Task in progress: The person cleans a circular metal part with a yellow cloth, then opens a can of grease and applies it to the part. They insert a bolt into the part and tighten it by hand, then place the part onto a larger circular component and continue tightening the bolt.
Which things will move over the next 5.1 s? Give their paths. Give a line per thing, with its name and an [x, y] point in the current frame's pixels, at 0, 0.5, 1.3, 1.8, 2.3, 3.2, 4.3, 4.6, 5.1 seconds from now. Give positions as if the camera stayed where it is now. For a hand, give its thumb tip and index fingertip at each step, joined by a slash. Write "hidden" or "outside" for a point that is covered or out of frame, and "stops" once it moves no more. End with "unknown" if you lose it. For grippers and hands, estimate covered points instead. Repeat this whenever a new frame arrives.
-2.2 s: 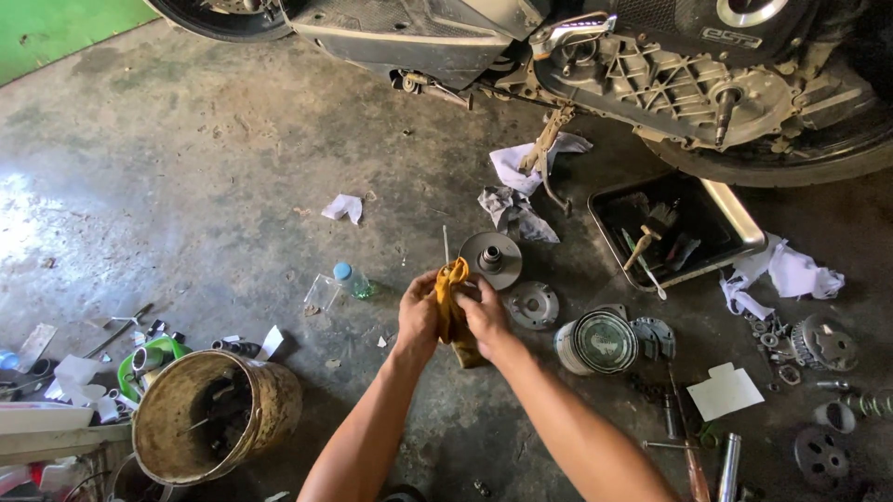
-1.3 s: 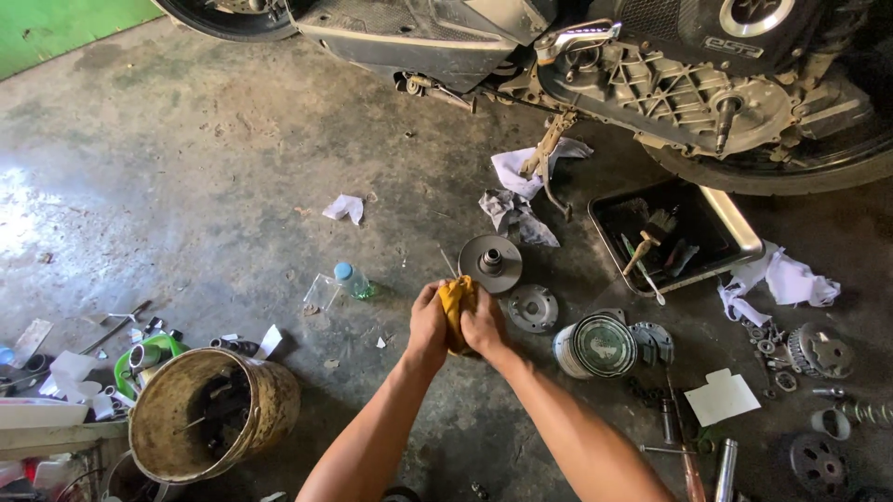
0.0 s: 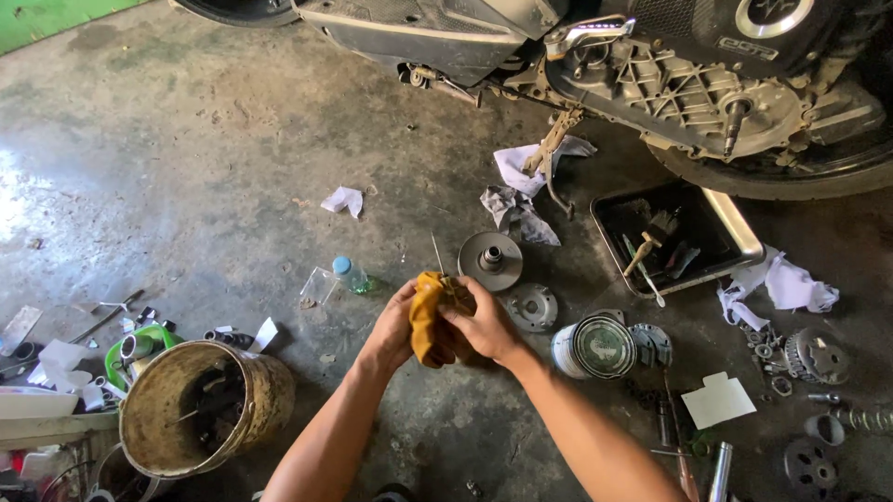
yellow cloth: [437, 318] [443, 325] [452, 292] [468, 373] [502, 388] stops
yellow-handled screwdriver: [442, 271] [434, 280] [531, 312] [599, 335] [668, 371] hidden hidden hidden hidden
round metal can lid: [603, 347] [603, 347] [603, 347] [603, 347] [603, 347] [632, 356] [632, 358] [622, 351] [624, 349]
can of blue grease: [589, 349] [589, 349] [589, 349] [589, 349] [611, 361] [644, 365] [642, 365] [633, 359] [632, 356]
left hand: [429, 288]/[434, 282] [449, 275]/[451, 289] [435, 283]/[446, 284] [492, 376]/[492, 370] [593, 355]/[587, 328] [644, 392]/[638, 322] [633, 393]/[654, 324] [627, 391]/[626, 314] [626, 388]/[624, 306]
right hand: [434, 307]/[444, 284] [463, 323]/[460, 301] [463, 340]/[466, 328] [601, 341]/[595, 343] [667, 384]/[661, 371] [659, 374]/[643, 362] [653, 365]/[638, 354] [649, 369]/[638, 358] [655, 360]/[640, 344]

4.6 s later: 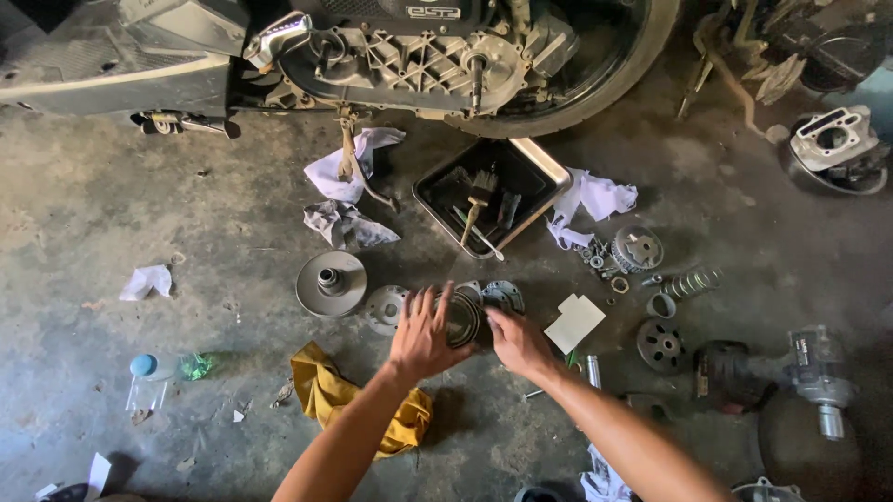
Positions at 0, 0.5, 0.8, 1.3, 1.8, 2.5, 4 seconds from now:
round metal can lid: [460, 318] [463, 314] [465, 323] [460, 310] [463, 310] [465, 321] [460, 291]
left hand: [473, 352]/[450, 283] [474, 350]/[447, 277] [473, 362]/[460, 278] [475, 344]/[442, 274] [472, 351]/[449, 270] [464, 365]/[459, 275] [425, 268]/[457, 268]
right hand: [491, 323]/[481, 316] [495, 312]/[480, 303] [494, 324]/[483, 307] [493, 312]/[478, 299] [491, 308]/[479, 296] [498, 309]/[485, 302] [496, 289]/[494, 291]

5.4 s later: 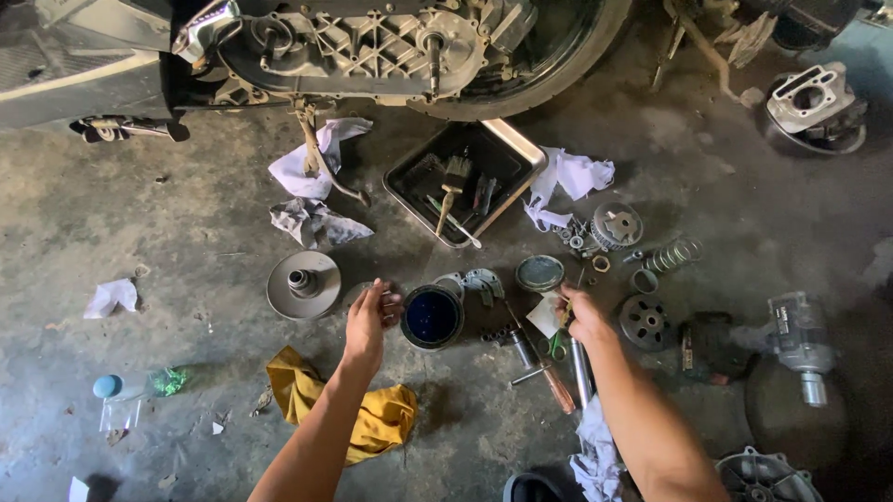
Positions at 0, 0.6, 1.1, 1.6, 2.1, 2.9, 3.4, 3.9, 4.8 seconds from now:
yellow cloth: [349, 409] [349, 409] [349, 409] [343, 429] stops
yellow-handled screwdriver: [567, 305] [545, 276] [519, 317] [488, 366] stops
round metal can lid: [540, 273] [512, 262] stops
left hand: [377, 281]/[389, 286] [383, 301]/[385, 304] [402, 390]/[397, 363] [384, 403]/[384, 387] [373, 388]/[365, 372] [333, 330]/[332, 320] [325, 330]/[323, 319] [336, 324]/[326, 313] [340, 309]/[338, 304]
right hand: [563, 286]/[562, 288] [533, 279]/[539, 275] [497, 374]/[482, 348] [411, 407]/[407, 404] [412, 355]/[401, 352] [415, 305]/[412, 309] [418, 310]/[413, 314] [433, 306]/[420, 303] [408, 290]/[398, 281]

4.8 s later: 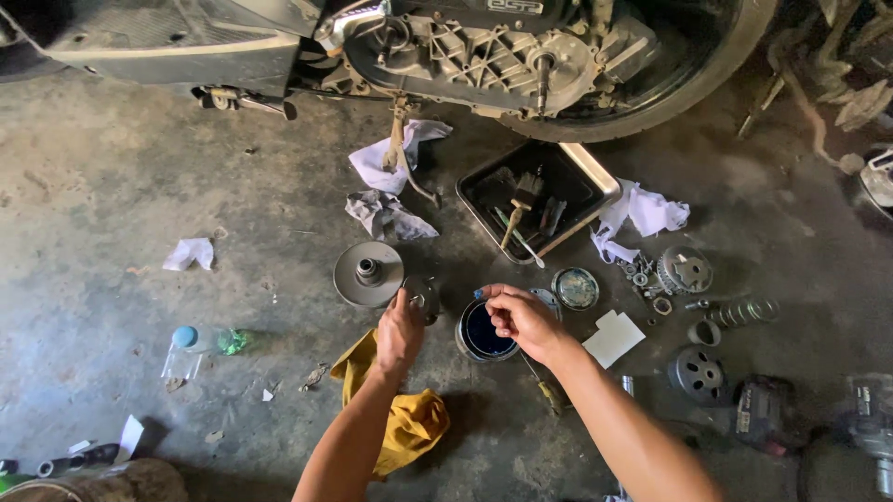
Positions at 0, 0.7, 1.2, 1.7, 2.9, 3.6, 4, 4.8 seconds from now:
round metal clutch plate with three pins: [419, 300] [425, 262] [413, 259] [401, 264] [396, 284] [409, 288] [407, 290] [410, 298]
left hand: [413, 307]/[411, 302] [396, 271]/[392, 248] [360, 247]/[394, 239] [378, 250]/[393, 235] [355, 265]/[374, 272] [375, 267]/[400, 274] [380, 263]/[415, 274] [381, 263]/[418, 277]
right hand: [491, 302]/[481, 291] [460, 281]/[487, 223] [448, 281]/[448, 256] [447, 310]/[421, 290] [444, 333]/[422, 302] [448, 338]/[424, 319] [447, 339]/[422, 318] [474, 305]/[449, 285]

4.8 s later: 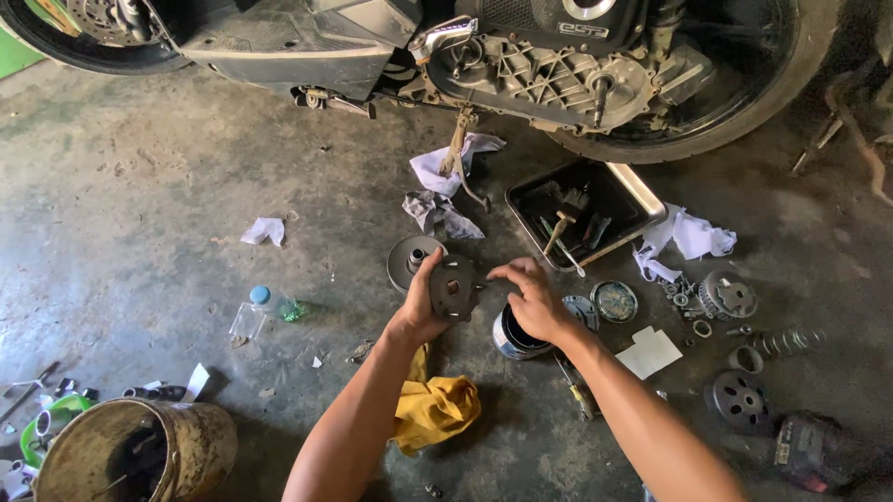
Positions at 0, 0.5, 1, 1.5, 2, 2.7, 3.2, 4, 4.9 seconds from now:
left hand: [434, 247]/[465, 265] [440, 248]/[468, 271] [438, 248]/[469, 273] [441, 246]/[470, 273] [442, 246]/[472, 272] [445, 254]/[466, 267] [450, 262]/[472, 271] [461, 290]/[466, 268] [455, 257]/[469, 270]
right hand: [512, 297]/[491, 276] [512, 300]/[489, 283] [512, 302]/[489, 287] [511, 299]/[495, 282] [508, 298]/[494, 279] [501, 299]/[482, 270] [505, 297]/[475, 271] [506, 293]/[479, 276] [570, 355]/[541, 347]

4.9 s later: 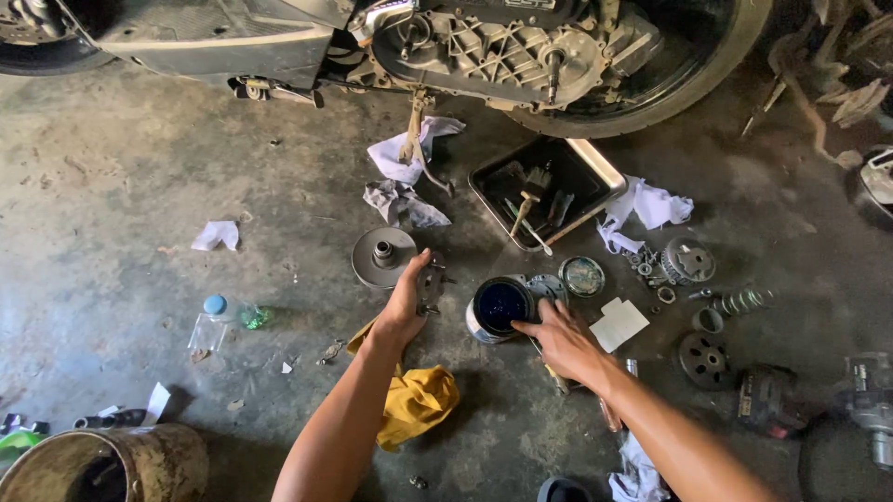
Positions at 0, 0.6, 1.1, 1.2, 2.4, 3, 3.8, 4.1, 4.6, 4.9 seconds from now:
round metal can lid: [582, 276] [582, 276] [582, 276] [582, 276] [586, 268] [585, 267] [579, 229] [530, 264] [516, 294] [516, 298]
round metal clutch plate with three pins: [430, 284] [430, 281] [428, 283] [428, 284] [417, 286] [447, 274] [447, 270] [442, 270] [433, 276] [435, 275]
left hand: [422, 250]/[437, 261] [421, 246]/[438, 261] [418, 249]/[434, 262] [416, 249]/[433, 260] [404, 254]/[422, 264] [422, 241]/[447, 253] [423, 238]/[446, 251] [418, 235]/[440, 249] [408, 240]/[430, 254] [411, 238]/[431, 253]
right hand: [545, 336]/[516, 331] [536, 337]/[517, 323] [539, 335]/[514, 327] [532, 336]/[519, 334] [568, 273]/[594, 248] [585, 298]/[597, 250] [552, 251]/[579, 206] [503, 296]/[517, 225] [516, 333]/[528, 265] [503, 327]/[513, 264]

